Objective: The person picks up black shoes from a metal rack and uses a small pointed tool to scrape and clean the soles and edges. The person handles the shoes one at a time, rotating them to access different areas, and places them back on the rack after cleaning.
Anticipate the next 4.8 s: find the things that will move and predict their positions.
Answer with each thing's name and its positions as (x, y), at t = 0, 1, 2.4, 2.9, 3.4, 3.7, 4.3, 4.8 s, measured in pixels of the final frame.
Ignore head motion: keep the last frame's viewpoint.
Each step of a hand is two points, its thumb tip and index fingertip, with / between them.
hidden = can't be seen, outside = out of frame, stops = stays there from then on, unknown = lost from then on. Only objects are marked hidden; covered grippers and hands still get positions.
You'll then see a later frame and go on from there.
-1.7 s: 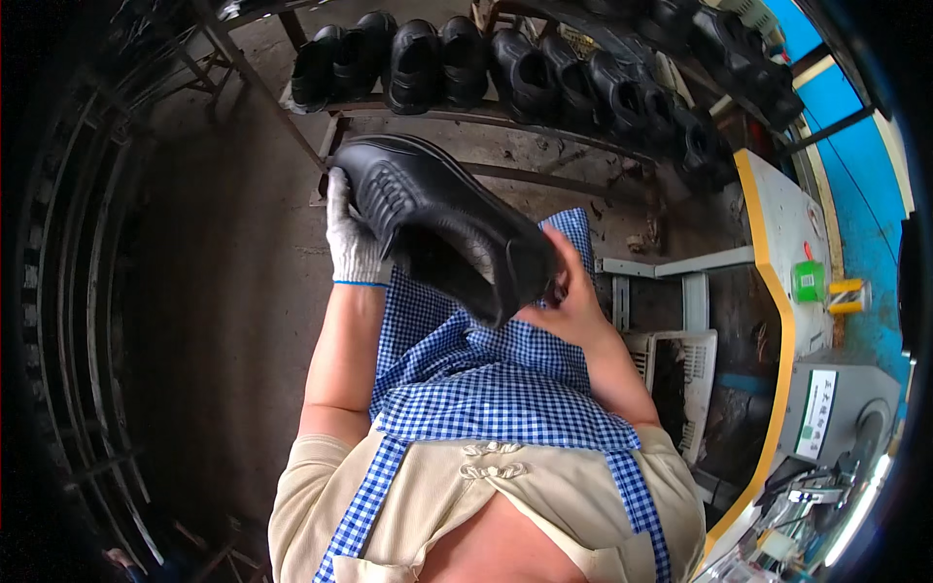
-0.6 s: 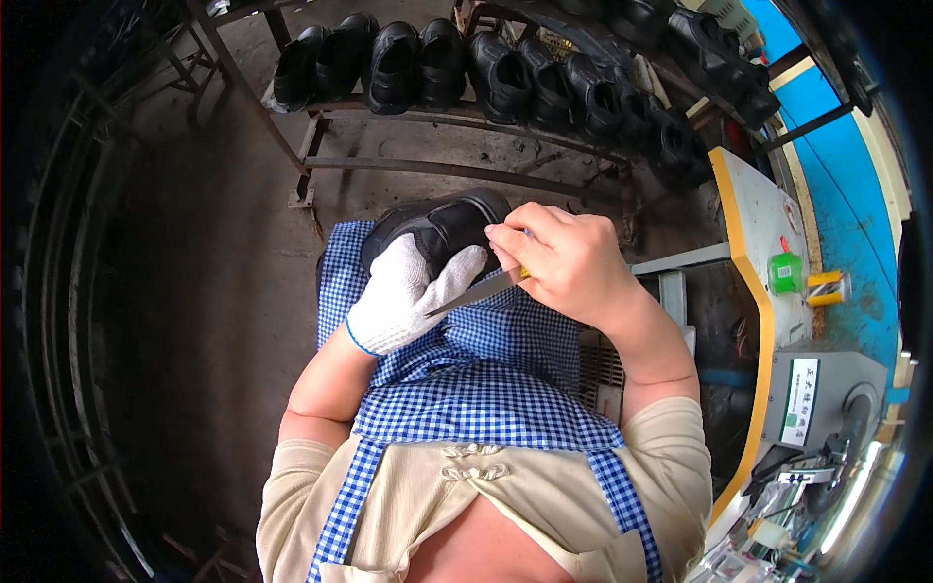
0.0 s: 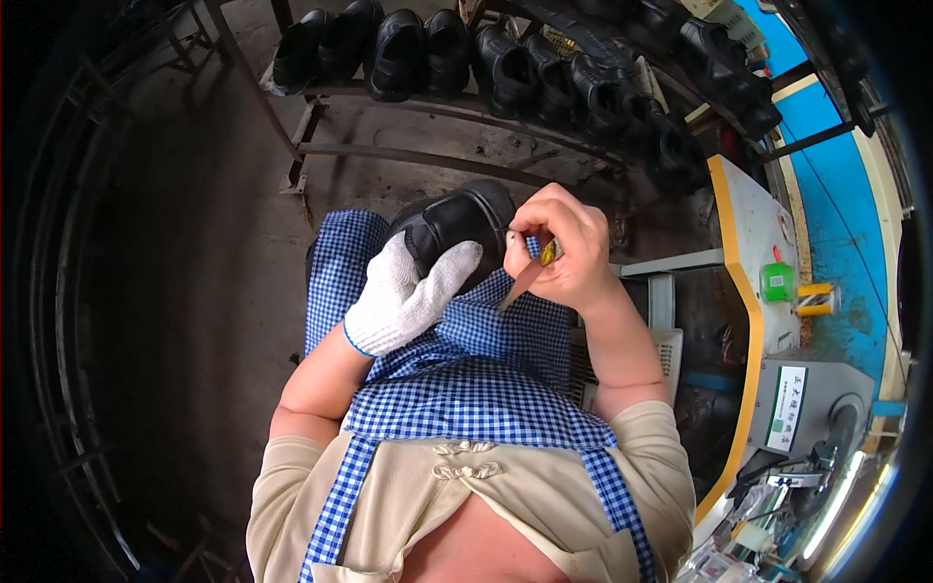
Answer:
black leather shoe: (452, 226) (400, 177) (379, 185) (427, 207) (434, 208) (432, 203) (452, 210) (434, 197)
small pointed knife with yellow handle: (531, 271) (483, 197) (455, 188) (536, 161) (498, 216) (494, 222) (550, 195) hidden
left hand: (470, 253)/(478, 226) (426, 205)/(430, 184) (423, 204)/(412, 179) (450, 231)/(449, 211) (444, 229)/(448, 214) (448, 228)/(452, 213) (447, 223)/(457, 209) (466, 349)/(476, 311)
right hand: (511, 237)/(522, 226) (498, 240)/(495, 201) (460, 233)/(455, 189) (496, 195)/(500, 158) (487, 209)/(490, 183) (493, 202)/(493, 192) (507, 208)/(507, 188) (530, 243)/(488, 221)

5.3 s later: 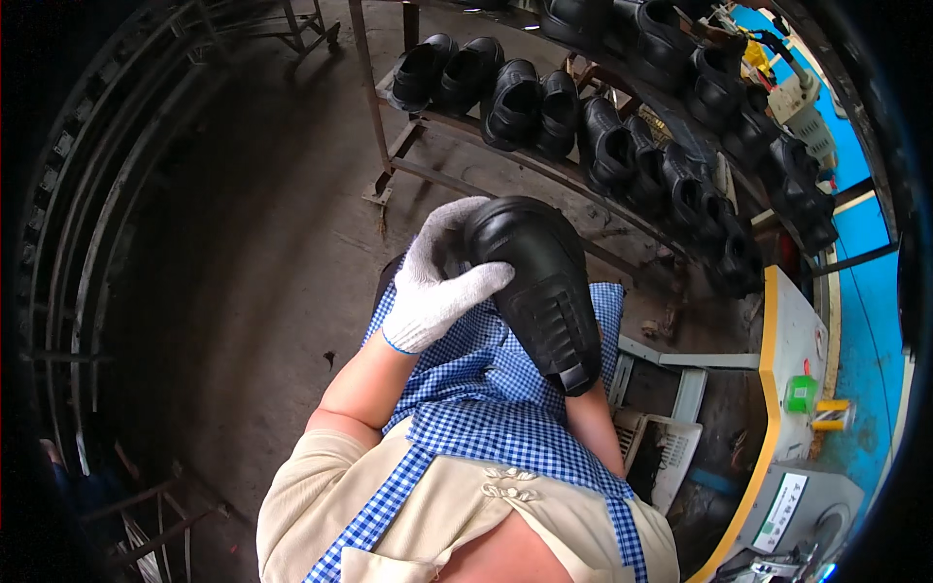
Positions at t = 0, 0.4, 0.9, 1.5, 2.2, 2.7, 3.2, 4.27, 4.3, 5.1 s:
black leather shoe: (536, 289) (534, 283) (560, 277) (620, 221) (843, 268) (821, 249) (823, 229) stops
black leather shoe: hidden hidden hidden (809, 220) (809, 220) (809, 220) (813, 216) (607, 282) (596, 282) (523, 277)
small pointed knife with yellow handle: hidden hidden hidden hidden hidden hidden (812, 245) (668, 289) (657, 286) (601, 296)
left hand: (509, 275)/(483, 206) (473, 234)/(457, 197) (472, 232)/(472, 206) (551, 308)/(561, 257) (540, 345)/(545, 324) (527, 334)/(527, 316) (526, 341)/(527, 325) (549, 285)/(544, 238) (540, 287)/(534, 237) (547, 305)/(553, 272)
right hand: (592, 315)/(560, 302) (620, 345)/(584, 323) (622, 351)/(642, 298) (566, 333)/(582, 317) (829, 296)/(826, 309) (813, 277)/(811, 276) (794, 224)/(811, 243) (603, 315)/(660, 272) (591, 314)/(648, 269) (584, 318)/(599, 277)

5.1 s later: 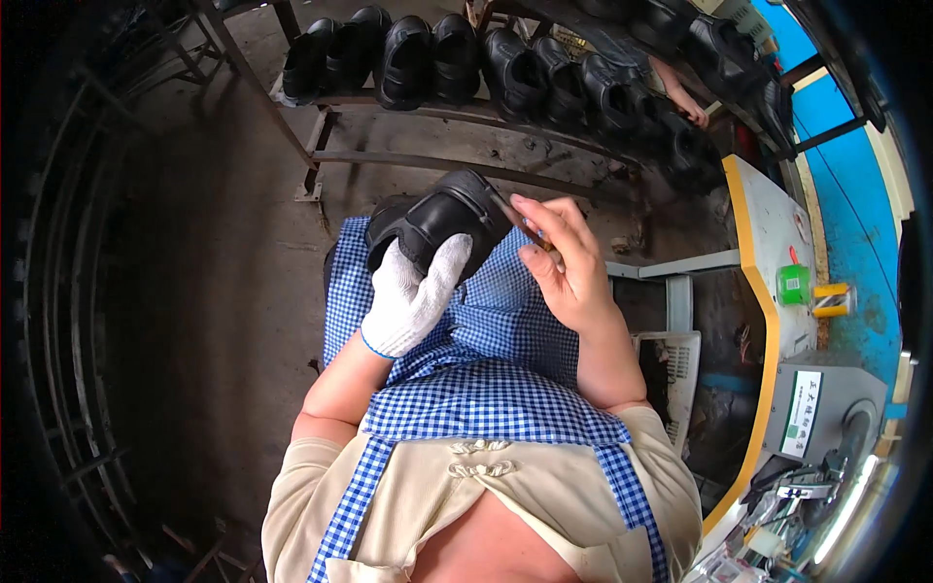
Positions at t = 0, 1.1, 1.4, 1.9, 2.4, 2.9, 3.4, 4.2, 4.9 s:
black leather shoe: (437, 226) (385, 206) (419, 209) (443, 225) (442, 218) (446, 221) (432, 228) (438, 239) (751, 178)
small pointed knife with yellow handle: (522, 223) (461, 198) (538, 171) (551, 186) (591, 209) (586, 213) (521, 221) hidden hidden
left hand: (465, 248)/(465, 212) (450, 220)/(446, 189) (466, 236)/(459, 203) (477, 259)/(476, 229) (485, 262)/(493, 232) (479, 268)/(488, 237) (480, 357)/(499, 312) (401, 205)/(360, 160) (461, 204)/(471, 176)
right hand: (511, 251)/(512, 204) (478, 245)/(463, 204) (495, 196)/(507, 148) (504, 198)/(506, 190) (554, 208)/(545, 220) (542, 214)/(532, 191) (521, 250)/(490, 252) (514, 296)/(473, 265) (706, 271)/(733, 245)

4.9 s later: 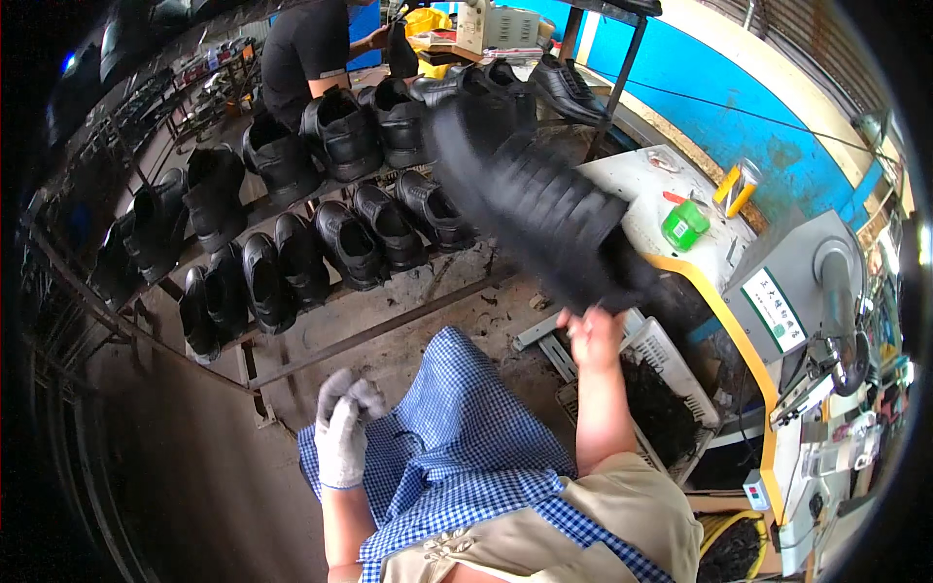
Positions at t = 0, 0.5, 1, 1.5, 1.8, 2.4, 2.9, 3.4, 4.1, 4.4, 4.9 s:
black leather shoe: (547, 211) (564, 91) (556, 98) stops
black leather shoe: (510, 95) (510, 95) (512, 97) (576, 121) (426, 349) (330, 450) (344, 445) (331, 418) (417, 377) (548, 162) (528, 110)
small pointed knife with yellow handle: hidden hidden (531, 119) (504, 180) (478, 238) (405, 413) (436, 368) hidden hidden hidden (523, 154)
left hand: (345, 400)/(346, 371) (367, 437)/(365, 424) (375, 439)/(370, 426) (385, 445)/(383, 433) (391, 416)/(363, 373) (387, 441)/(374, 410) (378, 444)/(367, 416) (428, 463)/(420, 444) (359, 446)/(309, 411) (387, 446)/(366, 417) (403, 447)/(394, 426)
right hand: (571, 312)/(586, 266) (563, 113)/(574, 116) (505, 132)/(538, 111) (584, 152)/(641, 136) (478, 355)/(488, 282) (403, 414)/(384, 407) (403, 392)/(403, 386) (421, 384)/(406, 394) (493, 349)/(448, 361) (602, 219)/(547, 204) (535, 150)/(519, 156)

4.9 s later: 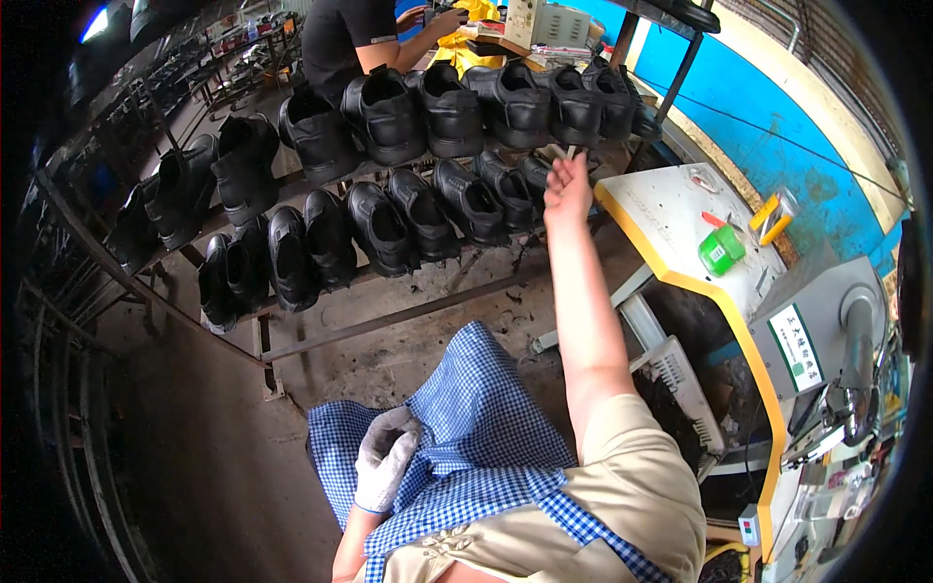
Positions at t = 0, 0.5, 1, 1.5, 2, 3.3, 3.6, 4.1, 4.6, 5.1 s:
black leather shoe: (513, 102) (553, 110) (400, 406) (357, 428) (356, 422) (565, 178) (526, 103) (515, 102) stops
black leather shoe: (449, 109) (449, 109) (449, 109) (449, 109) (449, 109) (449, 109) (449, 109) (449, 109) (502, 149) (370, 426)
small pointed knife with yellow handle: (569, 154) (535, 209) (480, 296) (406, 409) (435, 352) hidden hidden hidden hidden hidden
left hand: (413, 436)/(406, 414) (417, 446)/(410, 424) (392, 410)/(388, 380) (408, 432)/(401, 407) (391, 430)/(380, 407) (377, 440)/(358, 410) (394, 439)/(382, 412) (395, 441)/(390, 421) (400, 448)/(396, 426) (386, 419)/(383, 394)
right hand: (581, 152)/(564, 155) (542, 147)/(602, 128) (431, 425)/(425, 346) (417, 404)/(411, 396) (422, 388)/(413, 359) (604, 254)/(549, 244) (578, 138)/(515, 136) (452, 167)/(494, 139) (522, 202)/(587, 162) (420, 424)/(397, 357)

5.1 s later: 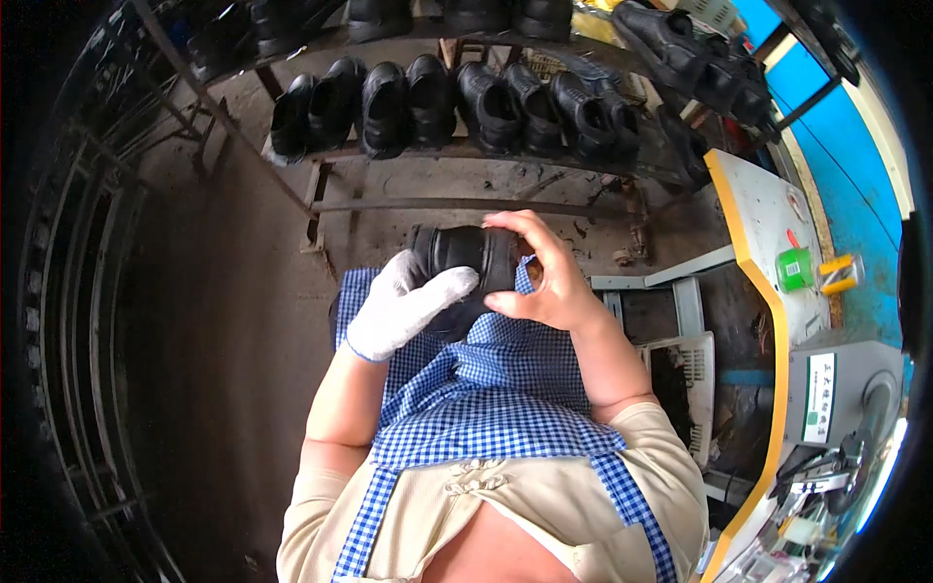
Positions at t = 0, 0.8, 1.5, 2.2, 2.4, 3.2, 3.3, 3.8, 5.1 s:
black leather shoe: (459, 270) (400, 274) (408, 274) (395, 280) (385, 262) (588, 193) (614, 172) (619, 21) (598, 9)
black leather shoe: (542, 15) (542, 15) (542, 15) (542, 15) (542, 15) (542, 15) (542, 15) (542, 15) (500, 208)
small pointed knife with yellow handle: hidden (457, 299) (470, 304) (475, 350) (494, 324) hidden hidden hidden hidden
left hand: (466, 276)/(466, 251) (473, 301)/(469, 273) (462, 301)/(453, 264) (449, 298)/(444, 270) (422, 284)/(418, 260) (474, 358)/(479, 333) (467, 352)/(473, 330) (465, 340)/(469, 323) (406, 241)/(414, 212)
right hand: (495, 295)/(497, 216) (490, 283)/(487, 269) (493, 278)/(482, 267) (492, 324)/(488, 302) (491, 324)/(502, 305) (601, 257)/(569, 254) (628, 242)/(598, 230) (658, 60)/(596, 49) (572, 266)/(587, 263)

